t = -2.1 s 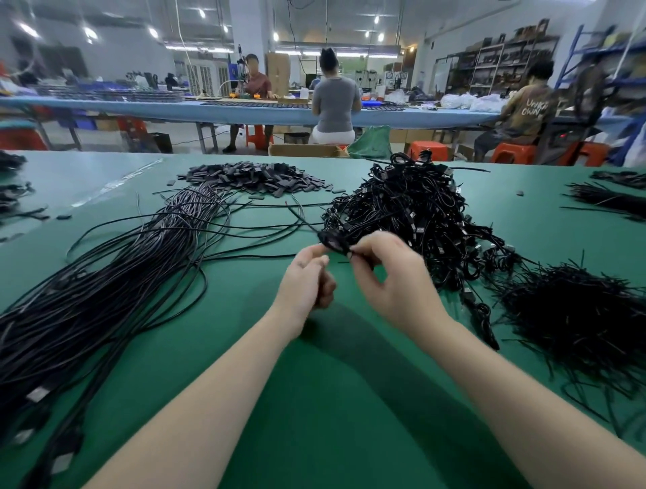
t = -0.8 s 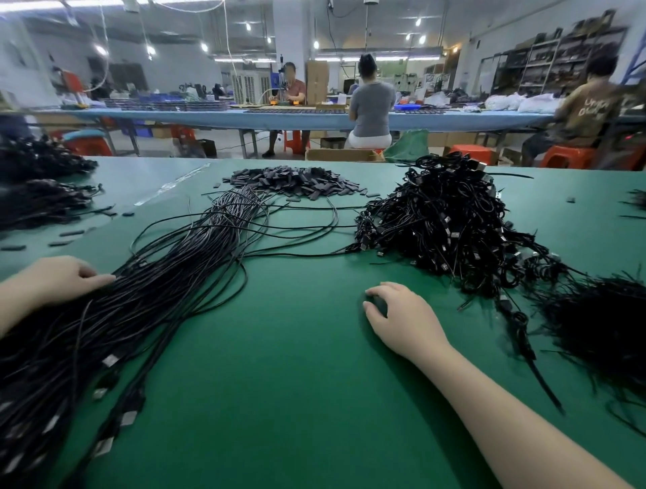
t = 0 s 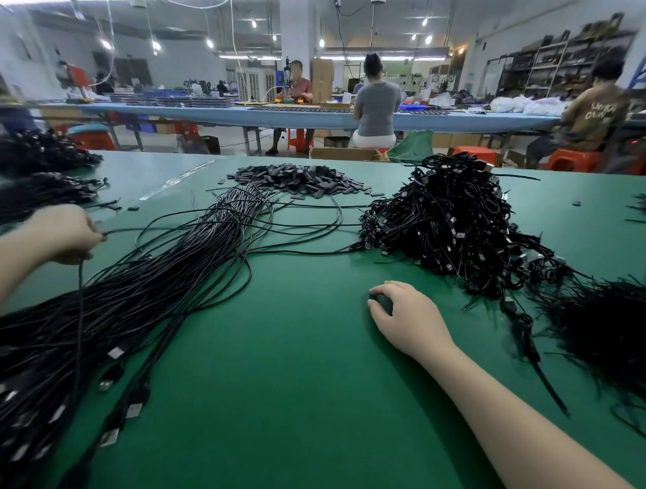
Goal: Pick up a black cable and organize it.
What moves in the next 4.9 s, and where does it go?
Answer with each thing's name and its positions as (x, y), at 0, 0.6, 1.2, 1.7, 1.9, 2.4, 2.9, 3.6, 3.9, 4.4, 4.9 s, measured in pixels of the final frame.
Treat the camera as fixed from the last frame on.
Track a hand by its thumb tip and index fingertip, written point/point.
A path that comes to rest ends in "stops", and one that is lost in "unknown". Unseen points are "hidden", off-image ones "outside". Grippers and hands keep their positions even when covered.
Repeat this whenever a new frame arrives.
black USB cable: (82, 260) (216, 256) (348, 253) (352, 245) (358, 234) (389, 261) (353, 247) (349, 250) (374, 258) (361, 264) (356, 236)
left hand: (107, 238)/(97, 250) (349, 154)/(364, 147) (325, 252)/(318, 241) (288, 239)/(266, 239) (310, 246)/(312, 243) (370, 262)/(358, 246) (320, 171)/(348, 182) (324, 152)/(363, 160) (389, 221)/(414, 256) (391, 240)/(398, 285) (357, 183)/(372, 201)
right hand: (373, 296)/(369, 289) (409, 261)/(427, 228) (416, 265)/(410, 270) (449, 260)/(438, 267) (463, 267)/(455, 250) (406, 270)/(406, 278) (383, 282)/(378, 280) (363, 284)/(353, 303) (407, 215)/(403, 245) (403, 238)/(405, 262) (376, 265)/(364, 286)

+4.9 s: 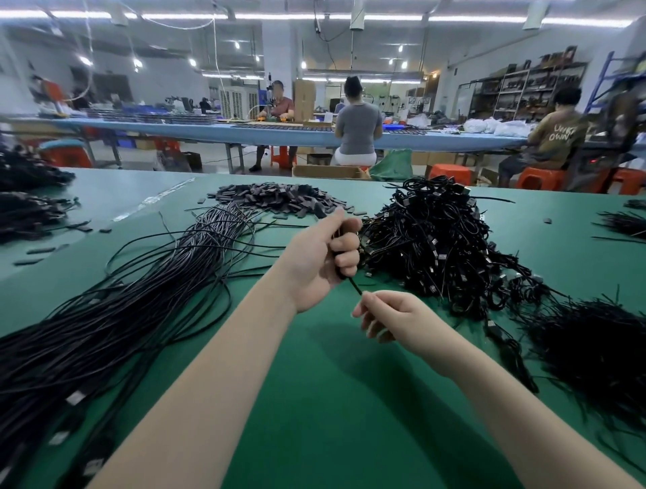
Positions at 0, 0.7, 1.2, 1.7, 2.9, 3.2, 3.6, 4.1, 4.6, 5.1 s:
black USB cable: (341, 262) (361, 296) (371, 297) (374, 302) (421, 329) (412, 335) (367, 283) (371, 287) (360, 277) (380, 290)
black twist tie: hidden hidden hidden hidden hidden hidden hidden hidden (561, 238) (382, 276)
left hand: (340, 208)/(356, 227) (370, 258)/(376, 279) (367, 252)/(379, 273) (379, 270)/(390, 290) (418, 325)/(414, 346) (411, 334)/(406, 347) (362, 292)/(356, 311) (364, 295)/(360, 313) (359, 287)/(358, 305) (384, 293)/(378, 311)
right hand: (362, 291)/(350, 313) (363, 291)/(356, 302) (376, 286)/(365, 295) (369, 304)/(379, 319) (452, 311)/(458, 323) (437, 317)/(444, 327) (572, 246)/(588, 240) (598, 296)/(607, 299) (562, 245)/(565, 246) (382, 282)/(382, 282)

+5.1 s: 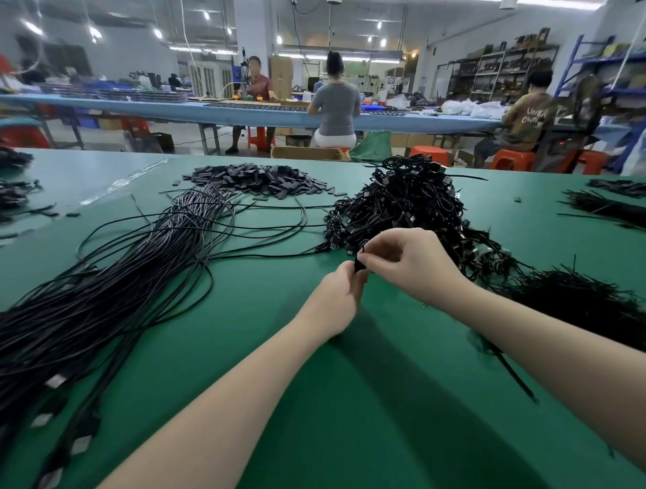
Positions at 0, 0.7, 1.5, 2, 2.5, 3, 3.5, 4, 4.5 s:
black USB cable: (359, 265) (400, 293) (355, 258) (353, 283) (348, 268) (348, 273) (363, 259) (353, 268) (358, 259)
black twist tie: (360, 251) (392, 282) (357, 270) (361, 264) (358, 259) (360, 254) (366, 251) (361, 256) (369, 255)
left hand: (363, 268)/(357, 285) (388, 293)/(378, 303) (351, 264)/(355, 264) (361, 266)/(355, 292) (334, 264)/(366, 251) (359, 252)/(350, 257) (348, 269)/(370, 246) (356, 251)/(349, 244) (360, 266)/(367, 254)
right hand: (361, 257)/(361, 256) (389, 283)/(396, 280) (357, 271)/(353, 273) (375, 275)/(374, 281) (361, 262)/(358, 265) (367, 258)/(363, 263) (373, 258)/(365, 251) (375, 260)/(369, 261) (374, 261)/(368, 259)

